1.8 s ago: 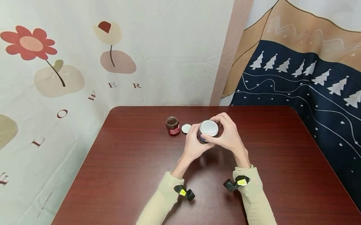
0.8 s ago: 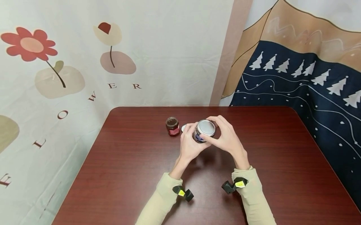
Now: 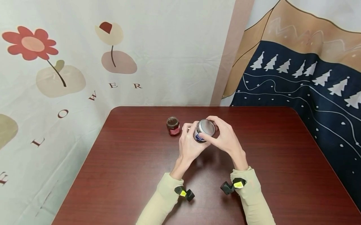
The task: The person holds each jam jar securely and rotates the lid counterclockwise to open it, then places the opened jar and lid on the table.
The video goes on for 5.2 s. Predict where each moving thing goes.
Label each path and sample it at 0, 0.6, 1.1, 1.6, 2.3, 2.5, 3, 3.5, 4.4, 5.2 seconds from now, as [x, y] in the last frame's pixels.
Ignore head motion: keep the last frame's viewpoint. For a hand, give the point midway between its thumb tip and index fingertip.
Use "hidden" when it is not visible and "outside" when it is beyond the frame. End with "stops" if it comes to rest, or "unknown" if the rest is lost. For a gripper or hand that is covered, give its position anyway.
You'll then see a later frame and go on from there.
glass jam jar with blue label: [202, 134] [203, 135] [203, 136] [202, 137] [202, 139] [202, 140] [202, 142] [201, 145] [199, 135] [199, 134]
silver metal jar lid: [207, 128] [208, 130] [208, 132] [208, 133] [207, 135] [207, 136] [207, 138] [206, 140] [203, 129] [204, 128]
left hand: [201, 131] [202, 134] [202, 136] [202, 137] [203, 142] [203, 143] [204, 147] [203, 148] [200, 137] [199, 133]
right hand: [198, 128] [200, 129] [198, 132] [198, 133] [197, 135] [197, 136] [196, 139] [195, 141] [199, 130] [198, 129]

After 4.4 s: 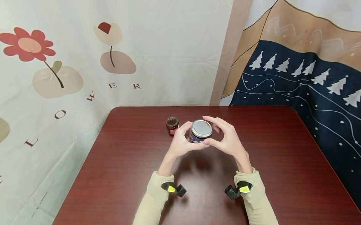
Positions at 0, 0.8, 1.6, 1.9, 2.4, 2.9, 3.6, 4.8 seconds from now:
glass jam jar with blue label: [199, 134] [198, 133] [199, 138] [200, 139] [200, 145] [201, 151] [200, 143] [199, 134]
silver metal jar lid: [202, 129] [203, 128] [204, 132] [204, 134] [203, 139] [203, 144] [202, 137] [204, 128]
left hand: [200, 137] [198, 133] [201, 141] [201, 145] [201, 149] [200, 153] [200, 147] [199, 134]
right hand: [198, 130] [198, 129] [198, 133] [198, 135] [197, 141] [196, 145] [198, 137] [198, 130]

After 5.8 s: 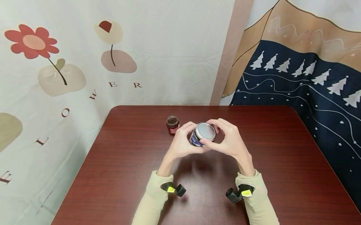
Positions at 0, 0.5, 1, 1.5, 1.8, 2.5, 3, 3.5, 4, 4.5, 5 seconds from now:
glass jam jar with blue label: [200, 137] [201, 138] [201, 139] [201, 139] [200, 139] [199, 136] [198, 134] [196, 132] [195, 131] stops
silver metal jar lid: [206, 132] [206, 133] [206, 134] [207, 132] [208, 131] [210, 127] stops
left hand: [201, 140] [202, 142] [202, 144] [202, 144] [201, 144] [199, 141] [198, 138] [196, 137] [194, 135] stops
right hand: [199, 133] [199, 134] [200, 135] [201, 133] [202, 132] [206, 128] stops

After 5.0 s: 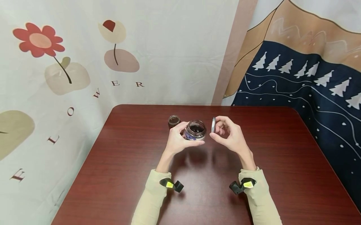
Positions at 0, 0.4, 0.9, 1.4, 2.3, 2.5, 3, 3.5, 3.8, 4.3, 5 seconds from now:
glass jam jar with blue label: [195, 131] [195, 132] [194, 132] [191, 133] [186, 135] [186, 135] [186, 136] [185, 137] stops
silver metal jar lid: [214, 125] [214, 127] [213, 129] [212, 132] [211, 136] [210, 136] [210, 137] [209, 139] stops
left hand: [195, 135] [195, 135] [193, 135] [191, 135] [184, 136] [183, 136] [183, 136] [183, 138] stops
right hand: [209, 128] [208, 130] [208, 132] [207, 133] [206, 136] [205, 137] [205, 138] [204, 139] [204, 140] stops

